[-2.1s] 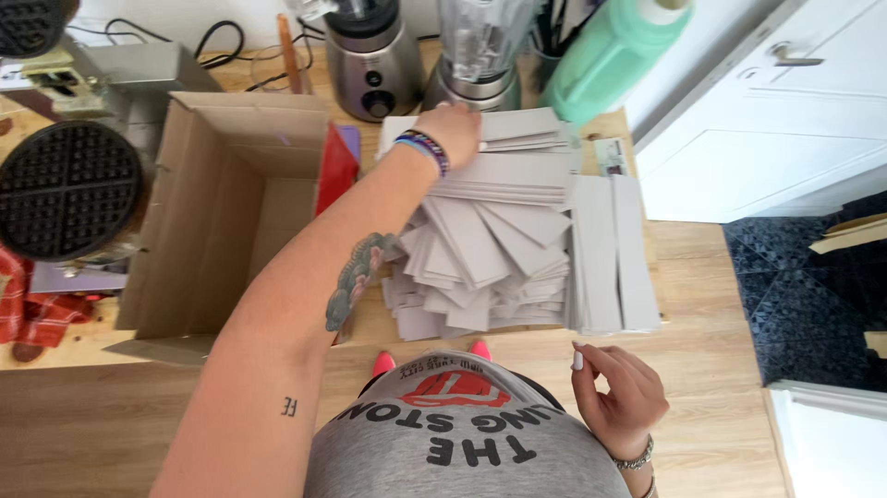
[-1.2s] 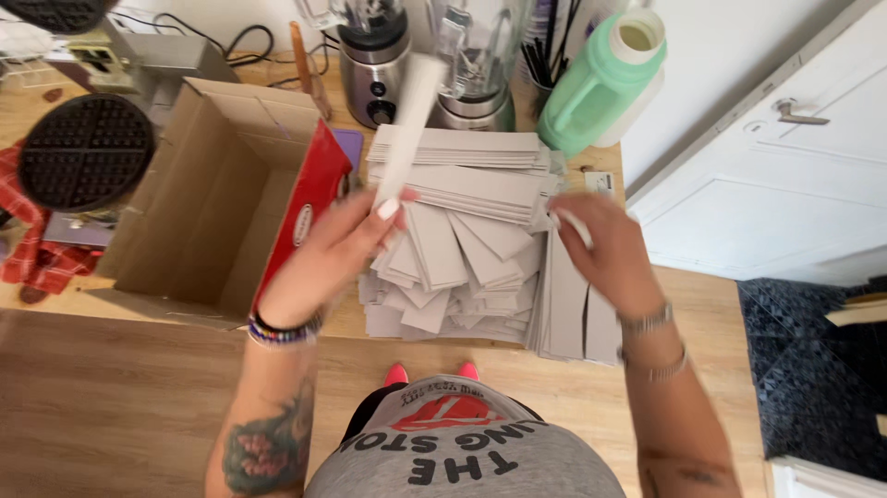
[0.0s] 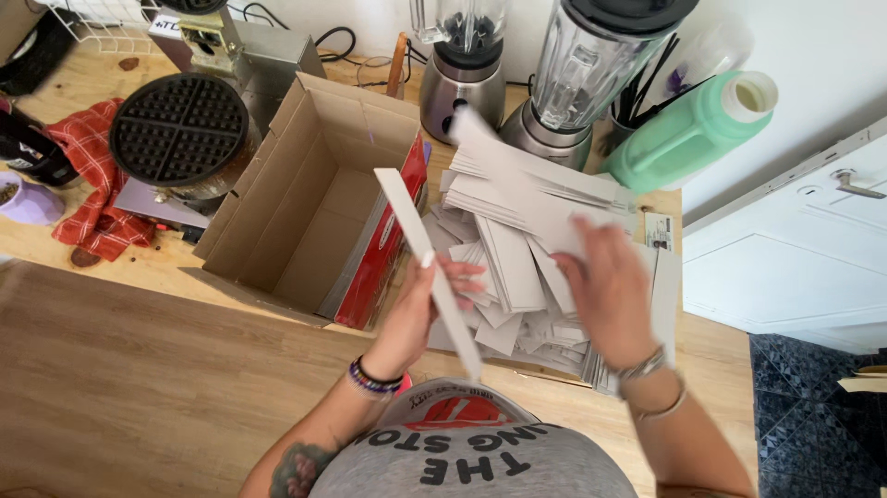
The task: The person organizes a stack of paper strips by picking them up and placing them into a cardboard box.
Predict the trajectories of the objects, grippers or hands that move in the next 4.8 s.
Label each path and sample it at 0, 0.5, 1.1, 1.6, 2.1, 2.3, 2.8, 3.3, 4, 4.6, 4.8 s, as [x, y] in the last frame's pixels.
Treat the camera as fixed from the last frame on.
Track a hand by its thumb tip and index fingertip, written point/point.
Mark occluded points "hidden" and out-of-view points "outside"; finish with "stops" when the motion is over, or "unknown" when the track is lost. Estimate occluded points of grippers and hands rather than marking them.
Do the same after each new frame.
bundle of white paper strips: [431, 270] [425, 276] [419, 310] [417, 323] [392, 314] [391, 302] [428, 298] [456, 319] [420, 310] [419, 304] [420, 288]
white paper strip: hidden hidden hidden hidden hidden hidden [529, 168] [529, 168] [533, 154] [518, 166] [424, 235]
left hand: [429, 250]/[458, 262] [444, 275]/[436, 241] [442, 357]/[444, 311] [439, 379]/[438, 317] [420, 363]/[413, 305] [423, 332]/[412, 293] [455, 334]/[443, 272] [467, 376]/[468, 307] [435, 348]/[429, 293] [445, 329]/[437, 294] [446, 316]/[434, 276]
right hand: [556, 255]/[576, 216] [540, 247]/[542, 214] [562, 183]/[574, 172] [551, 183]/[571, 164] [574, 187]/[586, 151] [594, 194]/[591, 199] [488, 329]/[476, 291] [476, 244]/[466, 189] [562, 177]/[561, 158] [569, 206]/[567, 201] [474, 317]/[466, 292]

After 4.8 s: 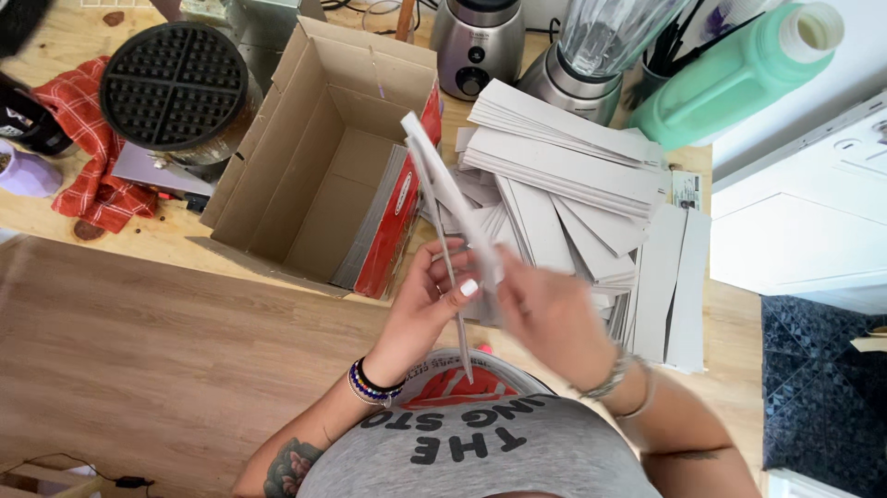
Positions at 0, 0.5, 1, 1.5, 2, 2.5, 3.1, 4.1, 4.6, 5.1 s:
bundle of white paper strips: [443, 256] [460, 283] [444, 285] [442, 278] [455, 272] [452, 276] [462, 281] [489, 279] stops
white paper strip: [565, 118] [565, 118] [560, 109] [537, 128] [563, 225] [576, 218] [589, 228] [608, 234] [630, 234] [602, 226]
left hand: [473, 284]/[458, 243] [477, 332]/[471, 280] [470, 337]/[461, 291] [471, 325]/[462, 282] [482, 313]/[475, 276] [477, 318]/[471, 282] [487, 326]/[481, 288] [509, 325]/[506, 288] [512, 322]/[508, 288] [508, 306]/[512, 284]
right hand: [502, 285]/[494, 259] [582, 147]/[577, 133] [576, 136]/[602, 127] [589, 137]/[598, 133] [588, 219]/[578, 192] [580, 286]/[625, 265] [609, 297]/[659, 250] [618, 307]/[669, 270] [632, 290]/[676, 268] [570, 313]/[579, 314]

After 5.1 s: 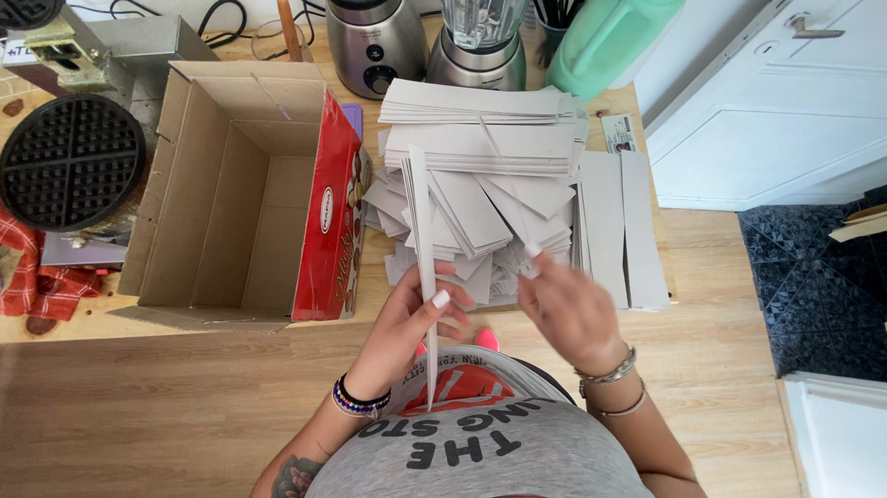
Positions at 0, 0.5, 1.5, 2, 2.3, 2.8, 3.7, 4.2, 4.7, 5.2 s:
bundle of white paper strips: [425, 273] [437, 273] [426, 294] [465, 271] [466, 271] [450, 259] [421, 286] [397, 292] [399, 295] [380, 304]
white paper strip: [510, 194] [441, 266] hidden hidden hidden hidden hidden hidden hidden hidden
white paper strip: [474, 100] [474, 100] [474, 100] [474, 100] [474, 100] [474, 100] [474, 100] [468, 93] [468, 90] [448, 85]
left hand: [445, 295]/[453, 271] [446, 286]/[462, 258] [444, 311]/[450, 277] [485, 292]/[487, 248] [485, 291]/[486, 250] [469, 269]/[470, 230] [439, 300]/[434, 256] [416, 302]/[414, 263] [418, 303]/[420, 264] [397, 306]/[394, 270]
right hand: [518, 284]/[526, 283] [455, 396]/[450, 395] [629, 198]/[637, 176] [623, 248]/[656, 248] [625, 248]/[652, 241] [543, 299]/[538, 237] [467, 145]/[413, 117] [507, 116]/[519, 102] [504, 115]/[516, 97] [511, 97]/[520, 87]

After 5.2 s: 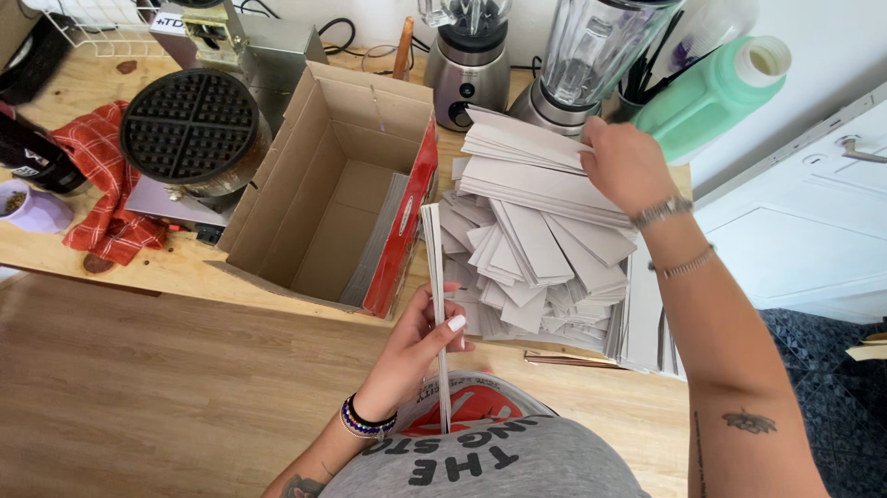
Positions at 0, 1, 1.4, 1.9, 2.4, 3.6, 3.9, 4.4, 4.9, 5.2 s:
bundle of white paper strips: [439, 315] [463, 322] [460, 327] [441, 327] [446, 323] [441, 307] [471, 328] [457, 327] [490, 314] [494, 314]
left hand: [458, 321]/[457, 287] [483, 337]/[475, 290] [482, 341]/[467, 284] [465, 345]/[450, 284] [470, 343]/[455, 284] [458, 306]/[445, 273] [493, 341]/[480, 290] [483, 345]/[465, 287] [513, 335]/[505, 281] [517, 333]/[510, 279]
right hand: [588, 156]/[597, 149] [462, 253]/[461, 181] [490, 230]/[478, 185] [571, 171]/[590, 157] [571, 166]/[582, 150] [470, 366]/[463, 348] [490, 268]/[481, 198] [656, 220]/[657, 184] [616, 306]/[657, 318] [616, 307]/[656, 317]

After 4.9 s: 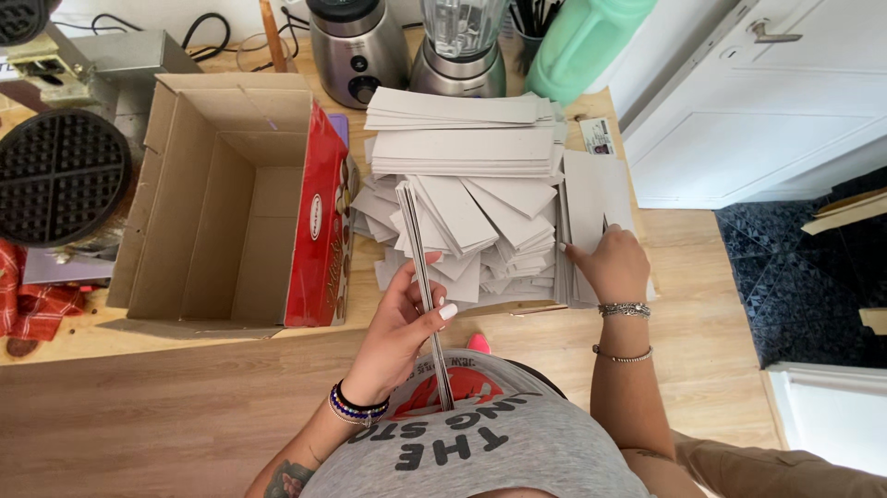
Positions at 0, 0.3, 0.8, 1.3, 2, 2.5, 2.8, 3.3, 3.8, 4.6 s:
bundle of white paper strips: [425, 293] [429, 292] [424, 292] [414, 281] [414, 294] [414, 295] [412, 292] [395, 286] [414, 289] [419, 291]
white paper strip: [586, 221] [584, 224] [601, 228] [440, 276] [437, 277] [434, 278] [442, 280] [461, 250] [424, 284] hidden
left hand: [451, 308]/[435, 255] [454, 305]/[440, 252] [449, 304]/[434, 253] [437, 292]/[417, 237] [437, 317]/[427, 257] [442, 329]/[432, 263] [441, 320]/[420, 260] [419, 298]/[410, 254] [438, 306]/[432, 263] [444, 305]/[418, 243]
right hand: [562, 248]/[604, 249] [562, 249]/[602, 248] [593, 255]/[614, 250] [453, 337]/[453, 303] [439, 185]/[415, 134] [448, 233]/[432, 202] [466, 225]/[470, 201] [488, 198]/[494, 141] [421, 202]/[415, 158] [400, 245]/[387, 178]

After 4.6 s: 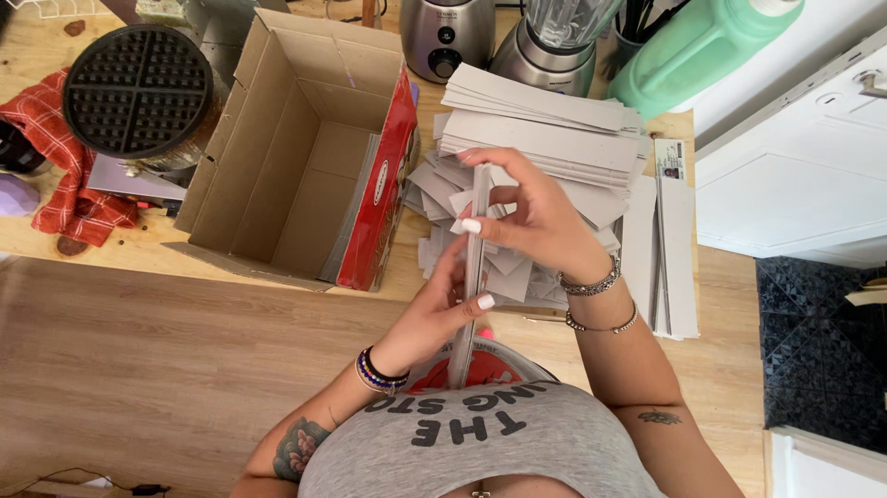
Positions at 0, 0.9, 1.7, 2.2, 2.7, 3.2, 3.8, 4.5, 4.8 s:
bundle of white paper strips: [471, 277] [469, 268] [465, 271] [458, 273] [447, 271] [442, 270] [434, 261] [449, 274] [444, 276]
white paper strip: hidden hidden hidden [496, 275] [478, 270] [529, 233] [515, 238] hidden hidden
left hand: [493, 296]/[474, 229] [476, 305]/[478, 239] [478, 303]/[476, 256] [481, 295]/[481, 257] [487, 296]/[465, 245] [461, 276]/[457, 252] [464, 287]/[453, 243] [449, 273]/[447, 235] [463, 292]/[445, 233]
right hand: [467, 227]/[466, 157] [490, 213]/[492, 134] [495, 225]/[511, 158] [510, 238]/[512, 161] [488, 250]/[498, 247] [563, 222]/[553, 232] [531, 228]/[529, 242] [459, 241]/[468, 233] [444, 269]/[462, 241]

